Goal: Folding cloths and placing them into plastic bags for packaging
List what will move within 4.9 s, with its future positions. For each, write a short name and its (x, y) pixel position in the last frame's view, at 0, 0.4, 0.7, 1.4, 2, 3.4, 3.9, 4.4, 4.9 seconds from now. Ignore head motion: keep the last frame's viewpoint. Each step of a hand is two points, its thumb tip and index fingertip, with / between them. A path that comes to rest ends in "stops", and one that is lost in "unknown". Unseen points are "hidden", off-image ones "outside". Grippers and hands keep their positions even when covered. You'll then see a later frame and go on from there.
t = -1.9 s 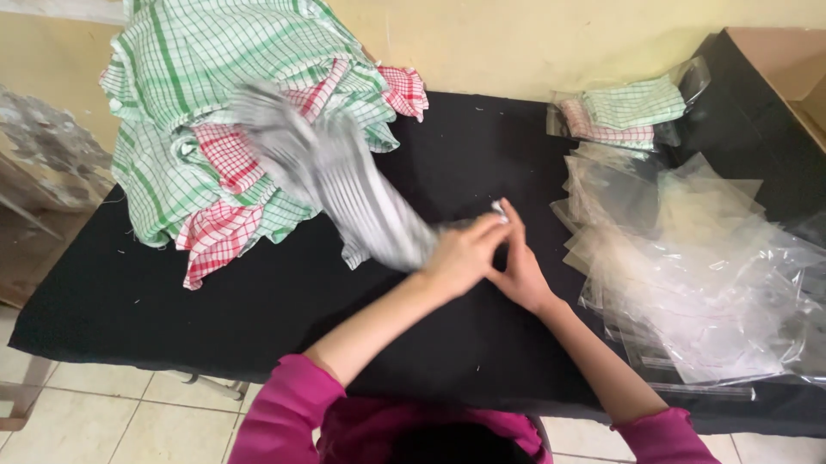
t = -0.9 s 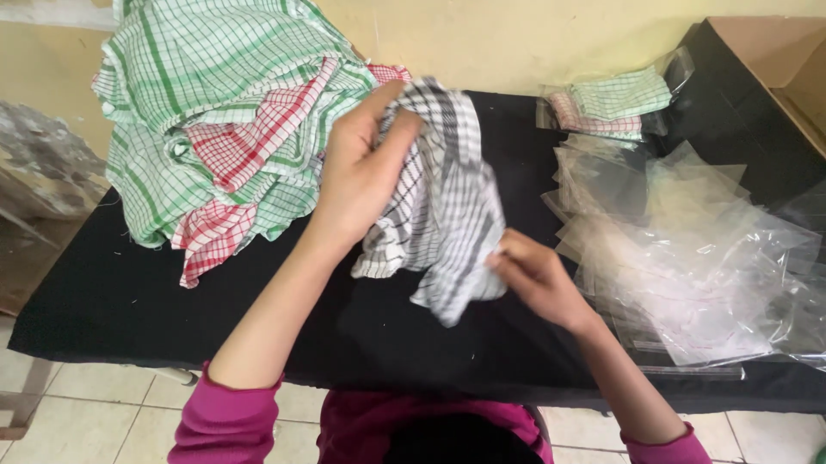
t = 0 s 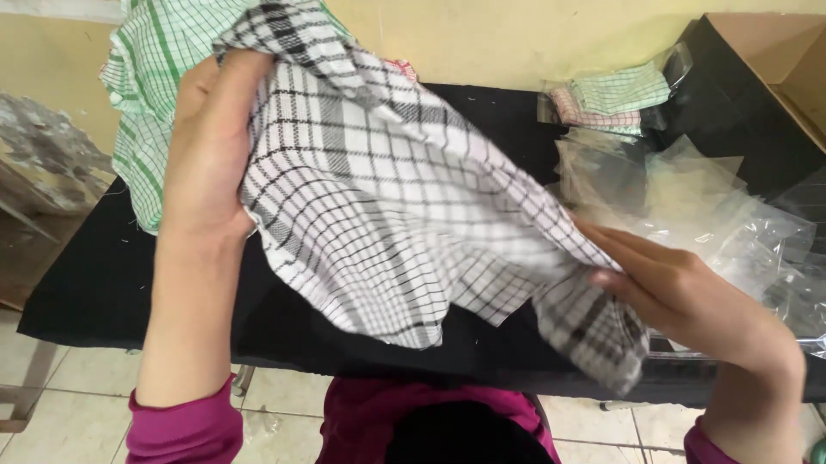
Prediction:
black-and-white checked cloth: (407, 206) (400, 211) (478, 216) (456, 192) (459, 200) (455, 226) (452, 221) (464, 234) (458, 231)
left hand: (276, 43)/(292, 84) (237, 61)/(246, 75) (257, 74)/(268, 62) (389, 142)/(368, 110) (351, 270)/(346, 265) (341, 196)/(340, 187) (344, 188)/(347, 173) (388, 169)/(399, 152) (364, 184)/(354, 173)
right hand: (597, 288)/(576, 221) (674, 332)/(643, 290) (674, 288)/(666, 279) (546, 158)/(568, 117) (583, 275)/(569, 263) (586, 236)/(588, 231) (558, 227)/(557, 215) (540, 202)/(546, 192) (572, 205)/(566, 197)

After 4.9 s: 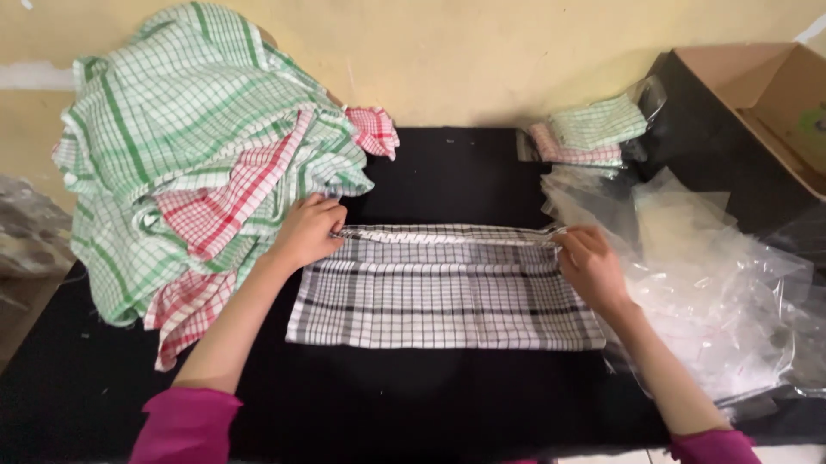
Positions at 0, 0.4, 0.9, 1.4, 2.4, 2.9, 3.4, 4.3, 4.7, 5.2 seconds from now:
black-and-white checked cloth: (445, 286) (442, 302) (435, 304) (436, 308) (445, 301) (410, 302) (411, 300) stops
left hand: (342, 242)/(331, 233) (312, 312)/(321, 291) (291, 322)/(302, 313) (281, 320)/(303, 323) (319, 269)/(303, 241) (430, 267)/(428, 253) (474, 317)/(479, 278) (460, 315)/(481, 269) (462, 303)/(465, 258) (453, 302)/(460, 260)
right hand: (560, 249)/(554, 242) (580, 304)/(564, 299) (579, 344)/(564, 334) (571, 352)/(564, 344) (583, 288)/(598, 263) (480, 286)/(481, 245) (504, 273)/(497, 255) (506, 272)/(506, 265) (504, 275)/(496, 261) (502, 278)/(496, 262)

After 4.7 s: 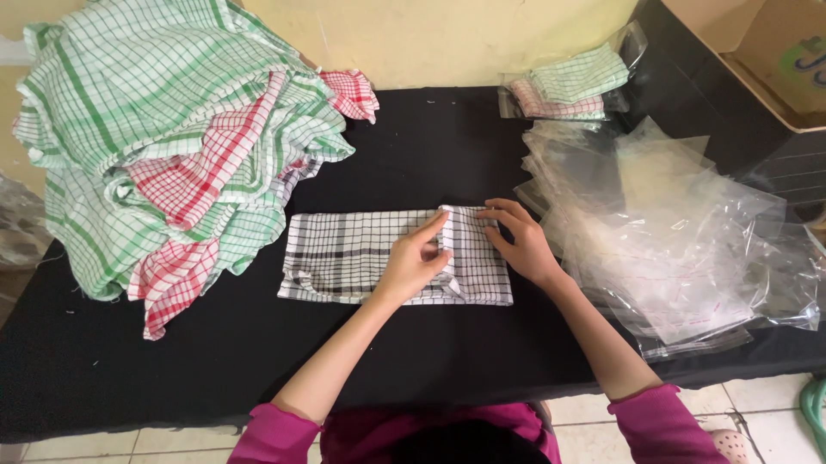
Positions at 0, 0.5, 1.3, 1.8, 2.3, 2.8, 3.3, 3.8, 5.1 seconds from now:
black-and-white checked cloth: (391, 256) (390, 256) (392, 257) (389, 259) (386, 259) (371, 253) (372, 254) (374, 254) (407, 247)
left hand: (447, 257)/(447, 213) (438, 258)/(443, 215) (451, 291)/(453, 229) (461, 266)/(459, 236) (409, 228)/(408, 211) (365, 229)/(358, 189) (374, 227)/(361, 196) (366, 292)/(360, 228) (389, 233)/(378, 207)
right hand: (488, 229)/(479, 215) (485, 231)/(479, 215) (485, 235)/(485, 215) (473, 254)/(476, 207) (469, 260)/(444, 230) (423, 312)/(411, 273) (417, 339)/(396, 296) (427, 293)/(428, 259) (431, 290)/(419, 251)

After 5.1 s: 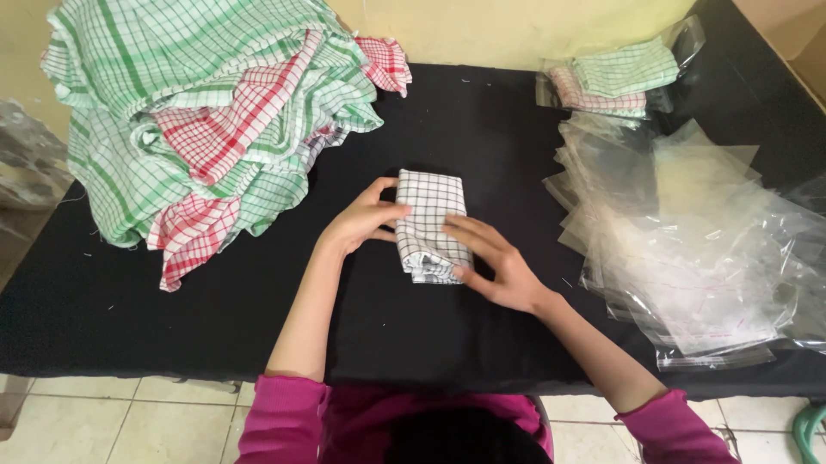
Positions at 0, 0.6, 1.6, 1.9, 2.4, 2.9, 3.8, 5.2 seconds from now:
black-and-white checked cloth: (431, 226) (432, 234) (432, 234) (432, 234) (432, 234) (447, 231) (508, 202) (458, 232)
clear plastic bag: hidden hidden (544, 172) (453, 201) (408, 154) (403, 164) (399, 170) (407, 163)
left hand: (414, 209)/(403, 182) (390, 185)/(371, 173) (388, 164)/(410, 174) (417, 186)/(446, 209) (400, 172)/(409, 175) (384, 162)/(395, 164) (383, 162)/(394, 164) (395, 168)/(406, 167)
right hand: (453, 271)/(444, 231) (566, 188)/(574, 164) (545, 201)/(546, 194) (484, 246)/(476, 242) (489, 231)/(491, 215) (476, 248)/(472, 232) (508, 242)/(511, 200) (484, 261)/(462, 237)

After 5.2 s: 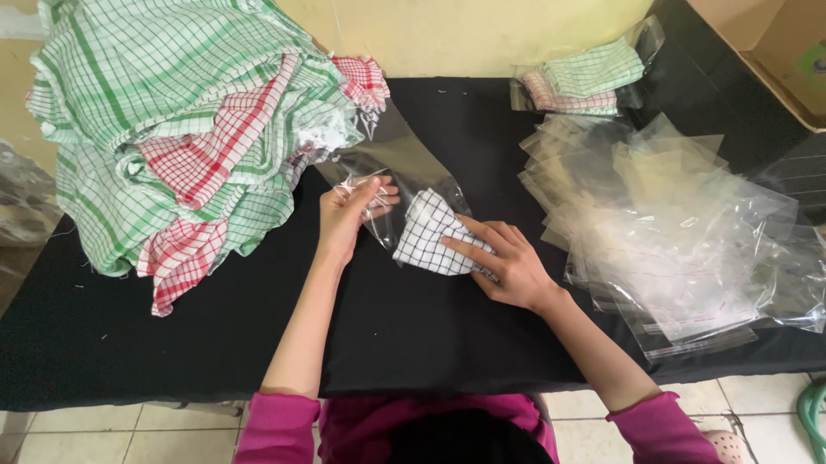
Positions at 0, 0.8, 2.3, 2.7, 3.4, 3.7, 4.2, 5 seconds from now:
black-and-white checked cloth: (441, 237) (460, 214) (435, 210) (425, 198) (436, 195) (434, 196) (430, 193) (424, 207)
clear plastic bag: (387, 174) (401, 167) (400, 175) (391, 177) (416, 174) (413, 178) (435, 195) (429, 217)
left hand: (376, 180)/(387, 178) (409, 205)/(397, 159) (418, 205)/(412, 187) (407, 199)/(399, 180) (438, 214)/(433, 197) (422, 204)/(425, 192) (450, 231)/(449, 215) (432, 224)/(420, 208)
right hand: (469, 264)/(445, 242) (484, 248)/(467, 217) (478, 250)/(475, 213) (472, 236)/(469, 220) (472, 234)/(475, 211) (471, 235)/(476, 209) (465, 235)/(471, 213) (478, 233)/(477, 207)

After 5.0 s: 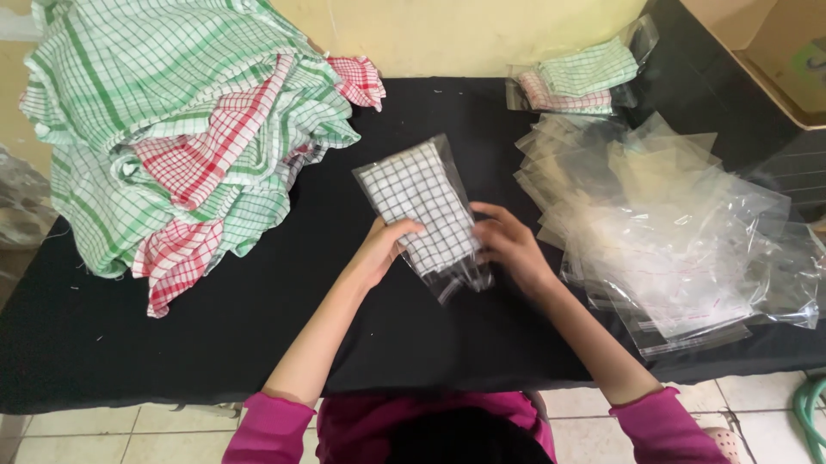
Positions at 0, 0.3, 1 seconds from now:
black-and-white checked cloth: (419, 206) (446, 201) (439, 191)
clear plastic bag: (425, 217) (446, 216) (440, 202)
left hand: (428, 223)/(416, 207) (420, 222)/(394, 178) (416, 243)/(431, 213)
right hand: (474, 232)/(473, 206) (486, 220)/(488, 214) (488, 215)/(491, 211)

